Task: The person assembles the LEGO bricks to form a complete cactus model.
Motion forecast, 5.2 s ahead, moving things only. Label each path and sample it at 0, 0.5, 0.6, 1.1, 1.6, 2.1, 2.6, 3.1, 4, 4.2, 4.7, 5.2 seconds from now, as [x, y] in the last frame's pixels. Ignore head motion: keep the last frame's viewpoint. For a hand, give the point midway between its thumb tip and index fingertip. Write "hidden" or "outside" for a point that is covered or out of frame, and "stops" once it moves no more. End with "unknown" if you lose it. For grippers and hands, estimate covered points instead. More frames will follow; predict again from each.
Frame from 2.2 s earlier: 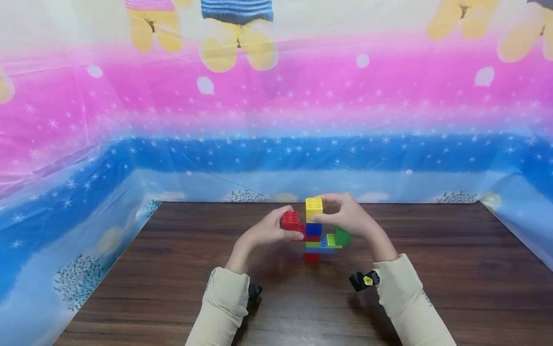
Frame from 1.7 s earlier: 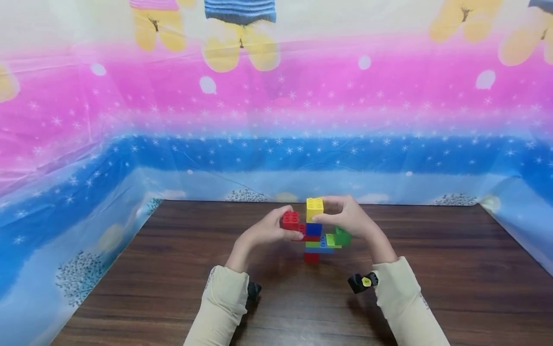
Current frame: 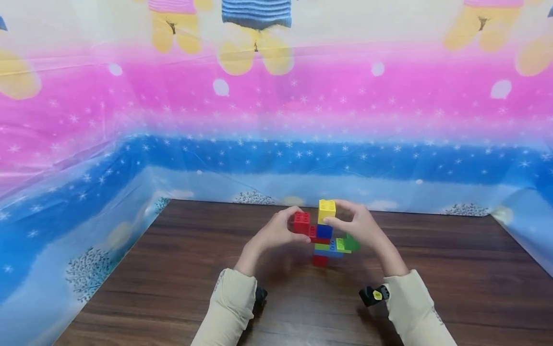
yellow LEGO brick: [327, 211] [331, 210] [332, 208] [334, 205] [329, 198] [321, 193] [312, 186] [313, 188] [315, 190] [316, 192] [315, 196] [313, 208]
multicolored LEGO cactus model: [322, 241] [326, 240] [326, 240] [327, 240] [326, 235] [320, 229] [314, 222] [314, 224] [316, 225] [316, 226] [316, 228] [314, 238]
left hand: [303, 226] [307, 224] [307, 223] [307, 219] [305, 213] [297, 207] [292, 205] [292, 205] [293, 206] [293, 207] [293, 211] [293, 223]
right hand: [318, 209] [324, 206] [325, 205] [326, 200] [329, 198] [331, 201] [327, 212] [325, 219] [330, 222] [330, 224] [329, 226] [327, 236]

